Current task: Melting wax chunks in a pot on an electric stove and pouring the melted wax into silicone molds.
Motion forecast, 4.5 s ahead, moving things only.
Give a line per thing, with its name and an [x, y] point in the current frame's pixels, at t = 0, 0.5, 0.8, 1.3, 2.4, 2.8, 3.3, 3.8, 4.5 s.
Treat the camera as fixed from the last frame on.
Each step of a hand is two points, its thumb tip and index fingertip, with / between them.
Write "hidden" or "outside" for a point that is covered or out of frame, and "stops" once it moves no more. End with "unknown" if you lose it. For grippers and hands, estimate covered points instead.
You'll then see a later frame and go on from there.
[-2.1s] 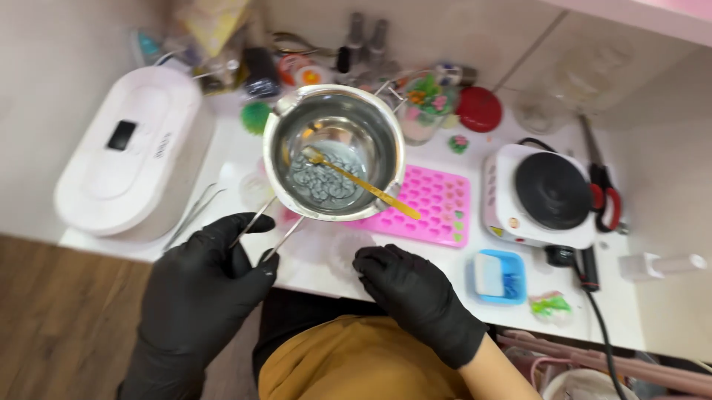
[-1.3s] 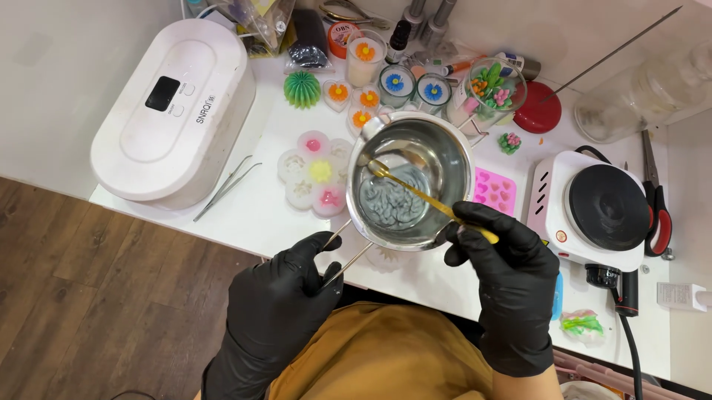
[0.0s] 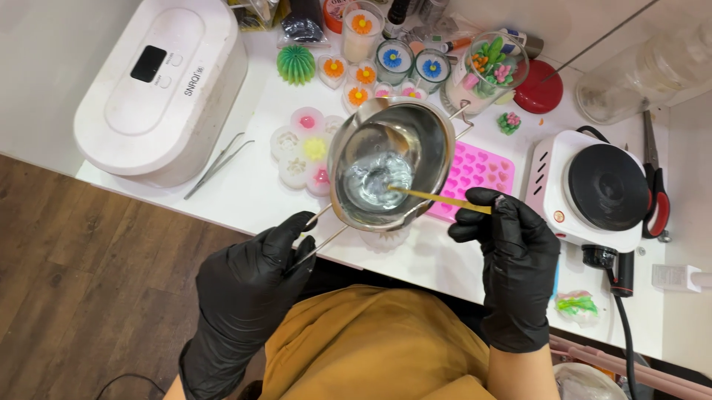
long gold spoon: [442, 199] [460, 193] [461, 190] [461, 187] [472, 181] [476, 182] [480, 180] stops
left hand: [311, 248]/[306, 212] [311, 246]/[306, 211] [301, 239]/[299, 209] [288, 234]/[290, 203] [278, 217]/[289, 193] [272, 214]/[291, 191] [274, 211]/[286, 185] [264, 206]/[286, 178] [262, 204]/[290, 173]
right hand: [507, 207]/[491, 196] [503, 209]/[495, 198] [508, 208]/[498, 194] [515, 205]/[503, 190] [529, 205]/[518, 189] [533, 207]/[524, 191] [538, 203]/[527, 187] stops

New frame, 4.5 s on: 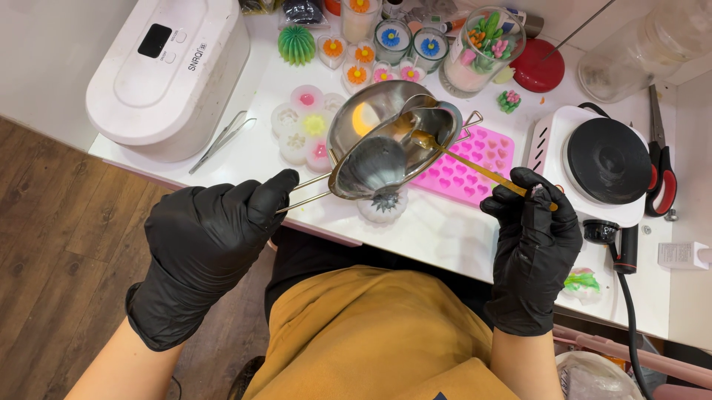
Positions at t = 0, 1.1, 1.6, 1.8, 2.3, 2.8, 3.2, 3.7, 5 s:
steel melting pot with wire handle: [394, 140] [397, 143] [401, 146] [400, 151] [400, 154] [406, 163] [412, 166] [415, 167] [420, 172]
long gold spoon: [485, 172] [485, 174] [491, 184] [489, 190] [489, 192] [491, 200] [497, 202] stops
left hand: [262, 192]/[288, 160] [267, 204]/[286, 163] [247, 196]/[286, 163] [247, 198]/[288, 169] [243, 200]/[284, 172] [248, 202]/[285, 177] [249, 207]/[281, 181] [258, 215]/[279, 184] [257, 214]/[282, 184]
right hand: [543, 195]/[532, 179] [541, 197]/[532, 181] [544, 205]/[536, 188] [542, 208]/[536, 191] [542, 212]/[535, 195] [544, 223]/[533, 204] [548, 228]/[541, 208] stops

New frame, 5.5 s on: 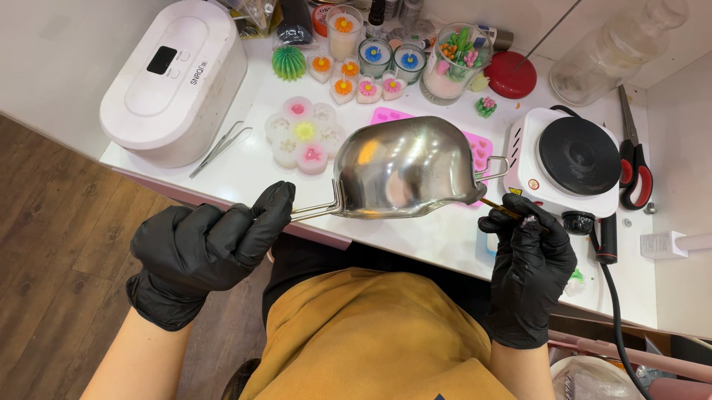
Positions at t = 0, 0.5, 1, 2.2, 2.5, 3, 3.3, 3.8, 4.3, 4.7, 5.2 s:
steel melting pot with wire handle: [405, 167] [398, 163] [396, 156] [385, 133] [382, 138] [364, 126] [374, 125] [526, 129] [652, 157] [670, 162] [655, 161]
long gold spoon: [487, 202] [481, 199] [477, 196] [450, 207] [458, 208] [427, 165] [412, 156] [515, 176] [631, 201] [641, 199] [637, 199]
green-stained white tissue: [576, 280] [576, 280] [576, 280] [576, 280] [576, 280] [576, 280] [576, 280] [576, 280] [605, 290] [658, 234] [709, 273]
left hand: [262, 206]/[280, 178] [263, 210]/[281, 179] [242, 200]/[278, 173] [258, 183]/[269, 157] [265, 185]/[271, 158] [273, 189]/[268, 161] [285, 196]/[282, 159] [387, 184]/[393, 146] [496, 192]/[501, 163] [510, 202]/[519, 173] [511, 205]/[510, 174]
right hand: [531, 222]/[526, 204] [526, 219]/[521, 202] [530, 220]/[525, 204] [497, 246]/[501, 237] [503, 234]/[503, 219] [482, 178]/[462, 161] [490, 162]/[476, 140] [585, 294]/[594, 265] [579, 297]/[597, 283] [636, 235]/[661, 246] [683, 274]/[704, 280]

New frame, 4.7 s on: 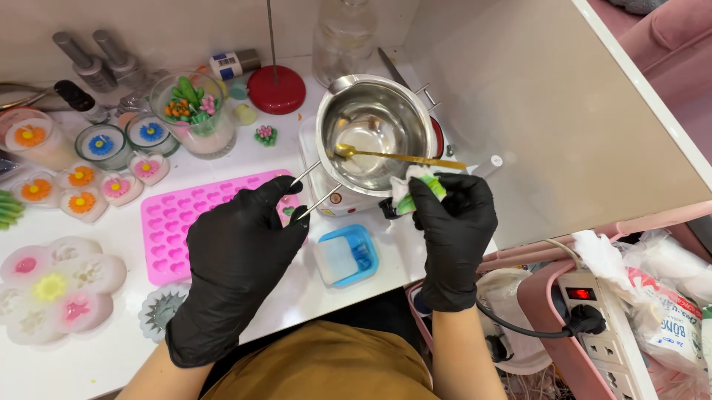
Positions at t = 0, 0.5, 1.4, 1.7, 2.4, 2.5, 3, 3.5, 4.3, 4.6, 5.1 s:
steel melting pot with wire handle: [375, 136] [373, 134] [386, 119] [386, 119] [386, 119] [386, 119] [386, 119] [375, 124] [403, 143] [388, 136] [394, 137]
long gold spoon: [400, 157] [403, 154] hidden hidden [348, 35] [346, 38] [268, 27] [274, 148] [291, 167] [270, 169] [261, 166]
green-stained white tissue: [417, 189] [464, 203] [468, 210] [507, 181] [417, 112] [407, 118] [419, 93] [405, 93] [376, 127] [392, 143] [375, 177]
left hand: [302, 218]/[294, 186] [310, 217]/[296, 185] [450, 152]/[451, 131] [431, 109]/[432, 97] outside outside [255, 24]/[262, 1] [339, 207]/[315, 170] [349, 219]/[337, 162] [329, 217]/[315, 169] [325, 223]/[311, 172]
right hand: [419, 185]/[440, 184] [463, 199]/[478, 196] [473, 212]/[476, 199] [505, 184]/[507, 175] [430, 116]/[423, 104] [426, 112]/[422, 102] [427, 92]/[423, 79] [407, 94]/[406, 70] [377, 126]/[377, 118] [400, 151]/[393, 126] [385, 166]/[374, 151]

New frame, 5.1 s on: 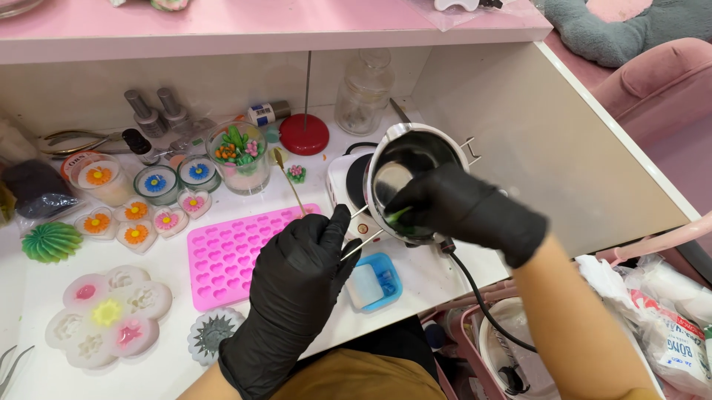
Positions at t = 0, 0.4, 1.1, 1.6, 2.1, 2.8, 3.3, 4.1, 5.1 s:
steel melting pot with wire handle: [415, 183] [420, 184] [407, 181] [404, 176] [400, 179] [397, 170] [398, 170] [404, 177] [404, 177]
long gold spoon: [301, 207] [301, 204] [290, 206] [280, 199] [283, 200] [283, 195] [278, 185] [391, 192] hidden
round ribbed silicone mold: [215, 337] [215, 337] [215, 337] [215, 337] [215, 337] [215, 337] [215, 337] [215, 337] [236, 343]
green-stained white tissue: [397, 216] [398, 203] [391, 217] [398, 168] [420, 214] [427, 281] [431, 289] stops
left hand: [354, 256]/[344, 211] [356, 254]/[344, 208] [349, 244]/[335, 205] [343, 244]/[329, 205] [352, 239]/[327, 206] [345, 229]/[322, 197] [349, 226]/[317, 183] [423, 239]/[422, 200] [250, 382]/[207, 333]
right hand: [404, 206]/[394, 193] [407, 189]/[396, 175] [394, 202]/[389, 200] [399, 175]/[383, 162] [427, 192]/[411, 190] [423, 275]/[429, 255] [422, 255]/[436, 237] [428, 258]/[437, 239] [282, 361]/[267, 312]

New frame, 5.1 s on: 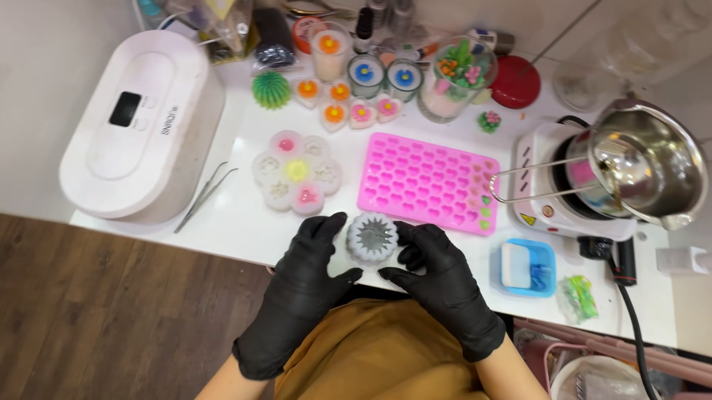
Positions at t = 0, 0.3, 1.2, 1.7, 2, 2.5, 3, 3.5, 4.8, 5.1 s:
round ribbed silicone mold: [372, 238] [369, 239] [362, 245] [367, 248] [365, 255] [339, 283] [263, 341] outside hidden hidden
left hand: [357, 276]/[344, 217] [362, 269]/[355, 212] [357, 278]/[346, 221] [369, 279]/[356, 221] [376, 285]/[358, 222] [361, 302]/[340, 240] [298, 355]/[263, 286] outside/[102, 362] outside unknown
right hand: [386, 275]/[392, 228] [381, 268]/[391, 228] [379, 276]/[384, 228] [387, 280]/[391, 231] [393, 284]/[390, 236] [380, 300]/[362, 252] [327, 326]/[296, 284] [235, 333]/[201, 295] outside outside

